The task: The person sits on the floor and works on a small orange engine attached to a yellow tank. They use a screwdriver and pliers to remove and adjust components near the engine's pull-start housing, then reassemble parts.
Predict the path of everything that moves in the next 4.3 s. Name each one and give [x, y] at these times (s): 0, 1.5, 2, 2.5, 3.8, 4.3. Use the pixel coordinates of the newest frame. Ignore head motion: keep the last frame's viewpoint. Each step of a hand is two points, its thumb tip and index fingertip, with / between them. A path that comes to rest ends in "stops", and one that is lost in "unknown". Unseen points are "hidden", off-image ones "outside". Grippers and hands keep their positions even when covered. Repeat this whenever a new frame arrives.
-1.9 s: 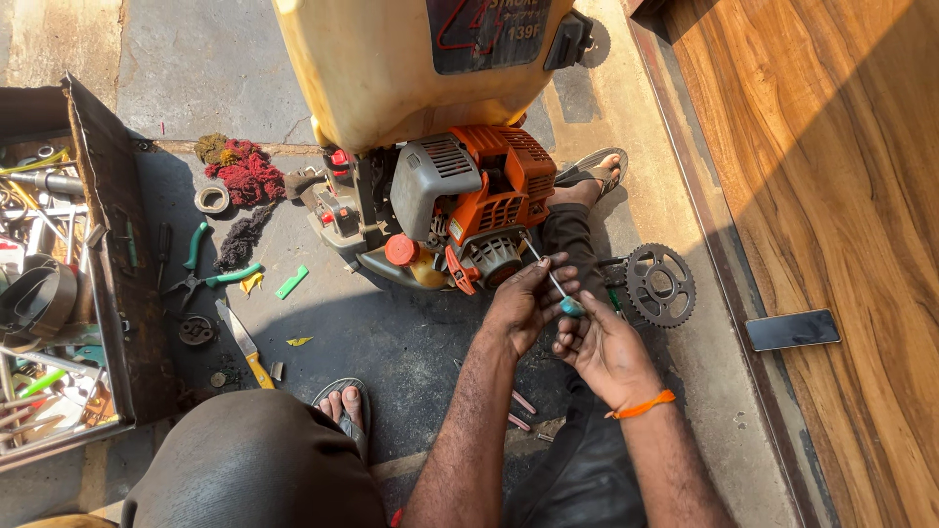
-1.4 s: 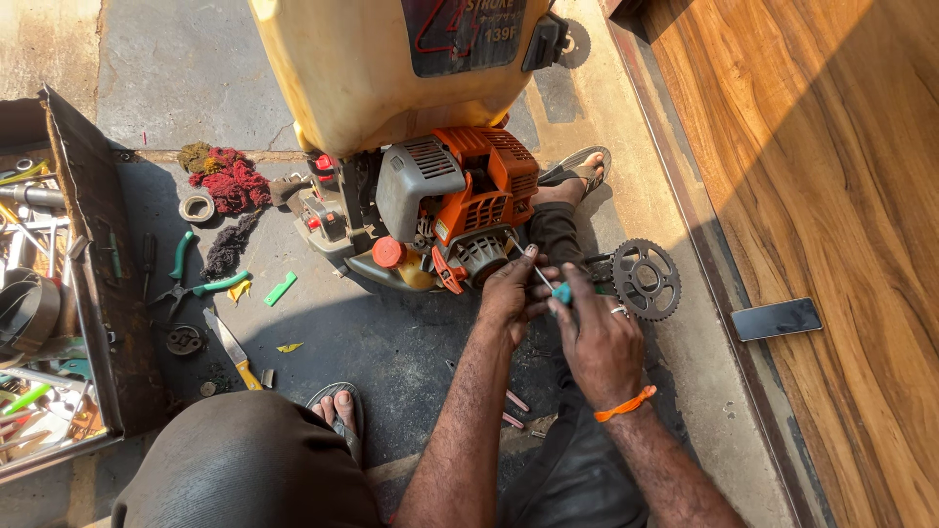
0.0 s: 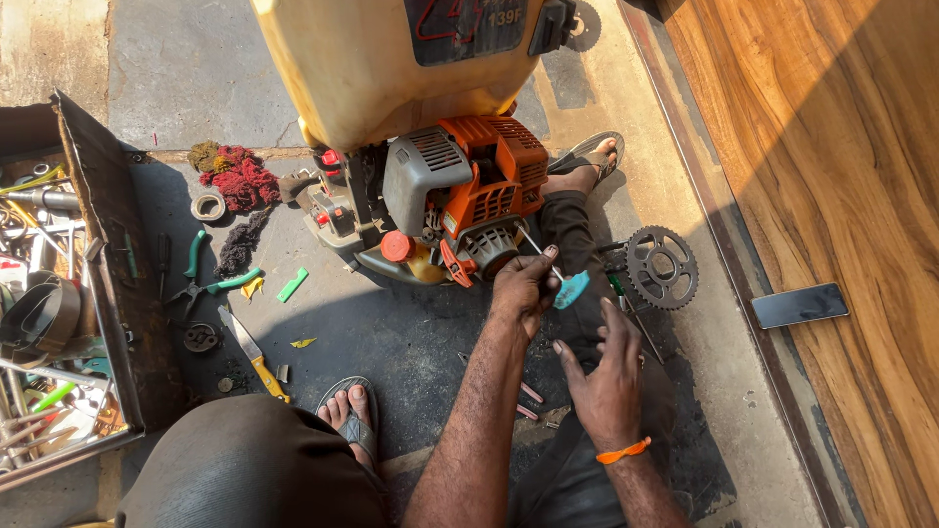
left hand: [552, 244]/[546, 259] [543, 257]/[560, 253] [549, 247]/[550, 260] [540, 249]/[557, 250] [533, 245]/[549, 248] [529, 244]/[545, 250]
right hand: [559, 343]/[610, 298] [581, 293]/[591, 280] [562, 312]/[580, 272] [568, 305]/[600, 263] [561, 300]/[593, 283] [567, 283]/[584, 270]

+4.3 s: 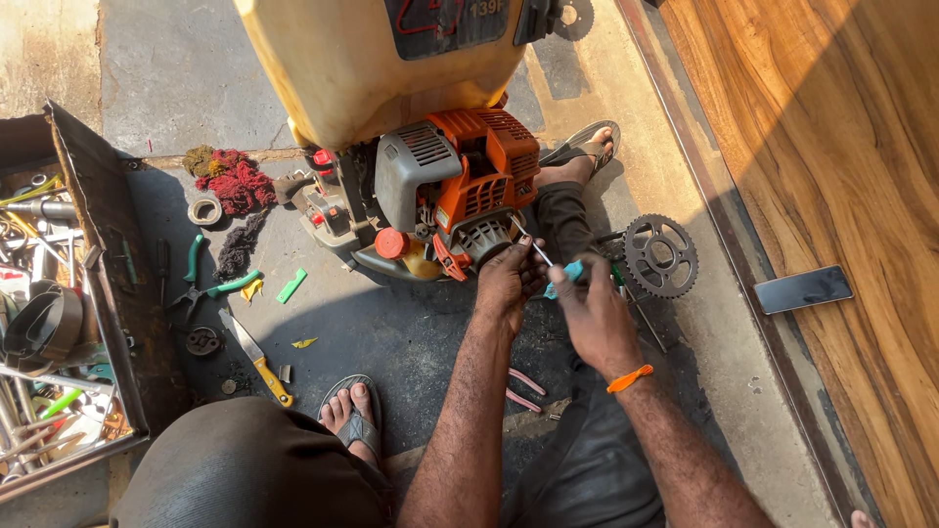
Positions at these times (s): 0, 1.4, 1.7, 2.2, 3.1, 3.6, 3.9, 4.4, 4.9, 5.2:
teal T-handle screwdriver: [550, 264] [555, 258] [546, 317] [530, 304] stops
left hand: [524, 236]/[541, 242] [520, 261]/[531, 270] [501, 275]/[508, 267] [509, 274]/[518, 267] [497, 273]/[509, 267] [502, 274]/[521, 271] [505, 272]/[513, 273] [502, 270]/[516, 270] [497, 271]/[515, 267] [505, 279]/[519, 278]
right hand: [562, 275]/[580, 261] [553, 276]/[562, 252] [540, 319]/[544, 309] [526, 308]/[530, 292] [526, 334]/[543, 300] [552, 314]/[538, 299] [542, 325]/[550, 301] [539, 335]/[552, 302] [541, 332]/[548, 297] [551, 313]/[551, 290]

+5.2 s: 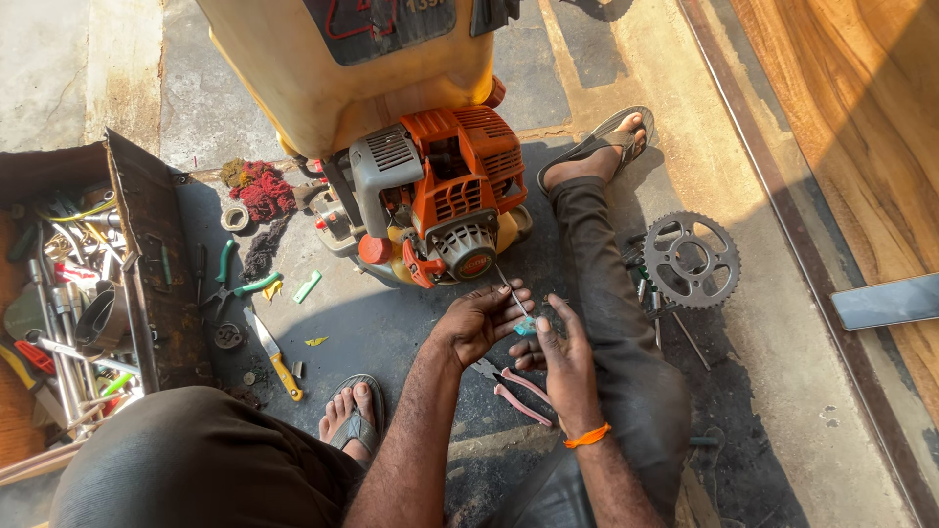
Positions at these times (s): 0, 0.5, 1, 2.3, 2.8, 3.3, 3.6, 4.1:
left hand: [501, 284]/[519, 283] [511, 277]/[517, 287] [507, 282]/[513, 288] [493, 271]/[505, 281] [495, 266]/[495, 266] [503, 268]/[504, 274] [495, 277]/[513, 273] [508, 273]/[506, 279]
right hand: [539, 322]/[549, 296] [524, 338]/[554, 301] [519, 347]/[565, 305] outside [565, 371]/[574, 325] [528, 331]/[547, 330] [563, 320]/[534, 340] [520, 347]/[546, 305]

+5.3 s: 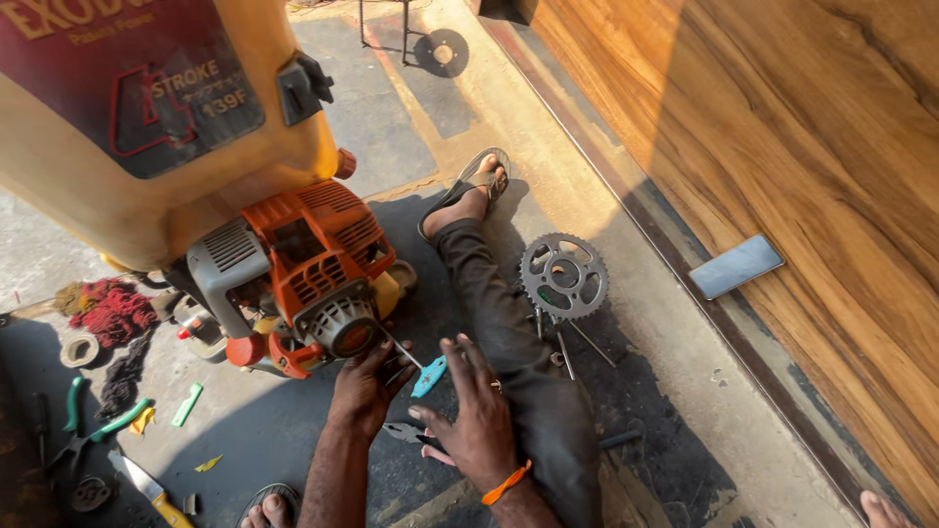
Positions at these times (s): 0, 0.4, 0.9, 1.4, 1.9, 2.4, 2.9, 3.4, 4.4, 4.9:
teal T-handle screwdriver: [420, 367] [418, 369] [416, 367] [424, 353] [440, 361] [389, 369] [374, 360] [372, 361] [373, 369] [381, 353]
pink-handled pliers: [424, 441] [424, 441] [424, 441] [424, 441] [424, 441] [424, 441] [424, 441] [424, 441] [473, 382] [405, 498]
left hand: [385, 342]/[389, 330] [386, 341]/[389, 329] [390, 339]/[393, 330] [394, 332]/[396, 326] [404, 334]/[421, 326] [348, 337]/[370, 322] [341, 337]/[364, 319] [340, 342]/[361, 323] [337, 346]/[365, 331] [344, 322]/[364, 319]
right hand: [420, 400]/[451, 341] [407, 410]/[426, 361] [397, 385]/[419, 367] [419, 351]/[415, 357] [421, 369]/[431, 361] [385, 405]/[383, 368] [380, 395]/[367, 354] [395, 356]/[399, 341] [438, 408]/[451, 385] [416, 487]/[417, 408]

